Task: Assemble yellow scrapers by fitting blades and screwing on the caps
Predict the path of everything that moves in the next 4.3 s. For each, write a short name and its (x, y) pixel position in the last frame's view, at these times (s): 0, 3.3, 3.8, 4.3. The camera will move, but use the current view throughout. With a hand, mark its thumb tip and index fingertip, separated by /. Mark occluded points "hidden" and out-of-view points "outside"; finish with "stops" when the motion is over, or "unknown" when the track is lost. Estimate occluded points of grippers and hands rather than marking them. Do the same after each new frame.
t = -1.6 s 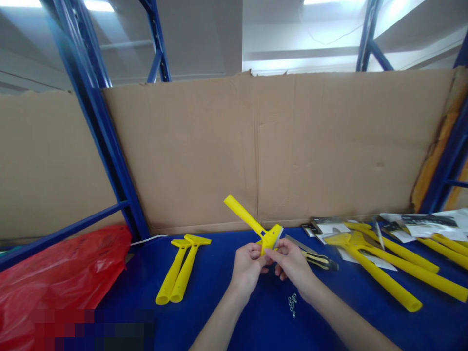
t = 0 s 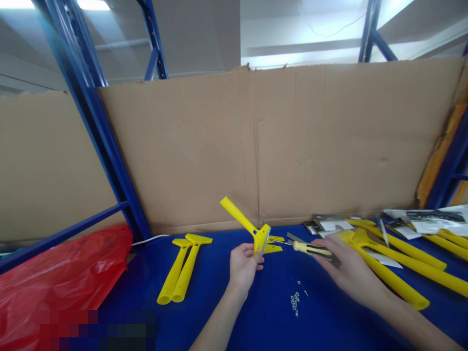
yellow and black screwdriver: (304, 248) (293, 254) (290, 258) (286, 246)
right hand: (315, 251)/(310, 245) (308, 253)/(306, 234) (304, 246)/(301, 239) (296, 235)/(301, 232)

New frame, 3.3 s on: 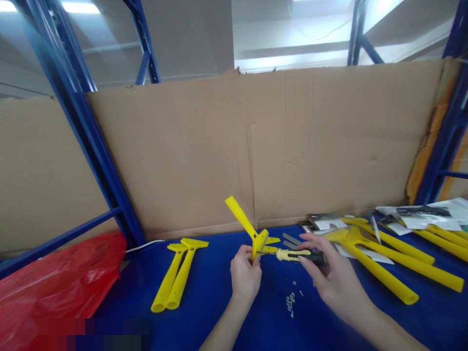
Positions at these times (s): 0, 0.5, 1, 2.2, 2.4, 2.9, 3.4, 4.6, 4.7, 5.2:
yellow scraper with blade: (247, 225) hidden hidden (238, 221) (237, 221) (237, 221) (241, 221) stops
yellow and black screwdriver: (288, 254) (285, 259) (281, 247) (279, 243) (278, 244) (278, 245) (280, 248) stops
right hand: (302, 253)/(300, 234) (299, 247)/(296, 239) (291, 235)/(296, 232) (289, 236)/(291, 228) (289, 236)/(290, 230) (290, 236)/(290, 231) (292, 237)/(293, 231) (294, 235)/(294, 231) (291, 242)/(292, 232) (292, 239)/(290, 238)

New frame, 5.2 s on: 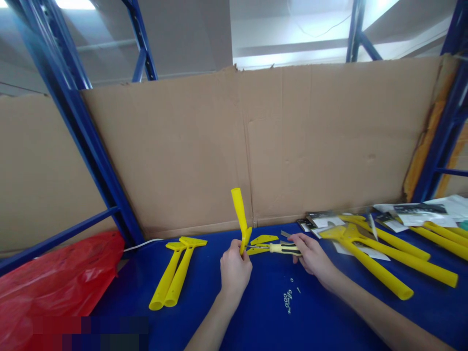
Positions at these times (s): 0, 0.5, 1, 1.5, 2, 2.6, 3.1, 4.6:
yellow scraper with blade: (241, 218) (241, 219) (242, 218) (298, 257) (300, 260) (296, 264) (292, 273) (274, 239)
yellow and black screwdriver: (279, 248) (280, 247) (286, 249) (294, 232) (299, 233) (291, 234) (284, 241) (298, 237)
left hand: (242, 253)/(245, 248) (242, 252)/(246, 249) (241, 248)/(243, 245) (251, 250)/(259, 250) (279, 278)/(280, 277) (283, 286)/(284, 285) (264, 244)/(265, 244) (250, 233)/(249, 228)
right hand: (290, 237)/(288, 236) (288, 242)/(288, 230) (293, 256)/(291, 251) (286, 240)/(282, 244) (285, 246)/(293, 245) (280, 249)/(284, 244) (275, 259)/(279, 249) (289, 247)/(294, 248)

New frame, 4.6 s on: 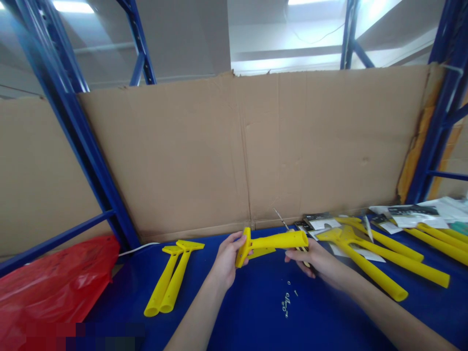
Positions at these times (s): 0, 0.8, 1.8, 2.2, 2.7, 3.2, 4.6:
yellow scraper with blade: (271, 242) (283, 251) (244, 230) (243, 232) (255, 230) (255, 229) (236, 227)
yellow and black screwdriver: (294, 240) (299, 231) (286, 273) (288, 262) (278, 239) (277, 242) (283, 249)
left hand: (247, 236)/(246, 231) (257, 251)/(259, 230) (257, 250)/(258, 247) (256, 251)/(257, 248) (267, 254)/(270, 249) (271, 254)/(273, 250) (250, 248)/(250, 242)
right hand: (286, 250)/(290, 251) (293, 242)/(296, 246) (295, 290)/(299, 287) (291, 276)/(294, 275) (272, 248)/(272, 250) (270, 249)/(271, 252) (290, 256)/(283, 251)

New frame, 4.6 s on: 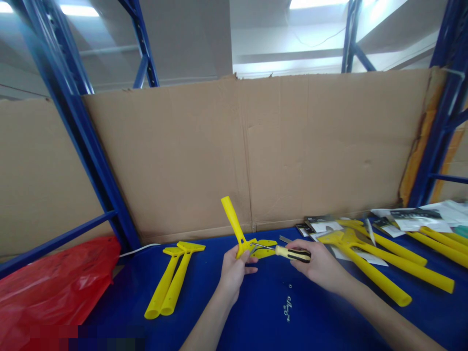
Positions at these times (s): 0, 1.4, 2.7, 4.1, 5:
right hand: (292, 258)/(285, 254) (291, 241)/(292, 232) (299, 233)/(300, 225) (296, 238)/(294, 224) (297, 237)/(294, 227)

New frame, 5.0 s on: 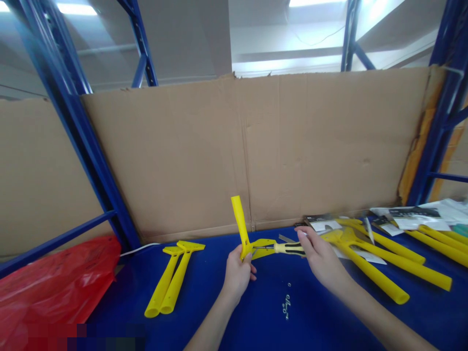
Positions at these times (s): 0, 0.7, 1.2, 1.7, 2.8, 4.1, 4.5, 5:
yellow scraper with blade: (242, 228) (242, 228) (243, 228) (241, 228) (244, 227) (359, 263) (360, 262) (368, 254)
yellow and black screwdriver: (283, 248) (281, 246) (282, 246) (283, 246) (283, 246) (334, 225) (344, 228) (320, 241)
yellow scraper handle: (178, 275) (178, 275) (178, 275) (178, 275) (178, 275) (174, 283) (167, 288) (222, 268)
left hand: (252, 251)/(252, 247) (251, 253)/(253, 249) (252, 253)/(253, 248) (252, 253)/(253, 248) (253, 252)/(252, 247) (201, 252)/(199, 249) (183, 255)/(185, 254) (224, 237)/(225, 237)
right hand: (295, 236)/(293, 226) (293, 242)/(289, 233) (295, 240)/(291, 234) (296, 242)/(291, 239) (295, 243)/(291, 240) (348, 235)/(337, 232) (353, 233)/(348, 234) (316, 241)/(320, 242)

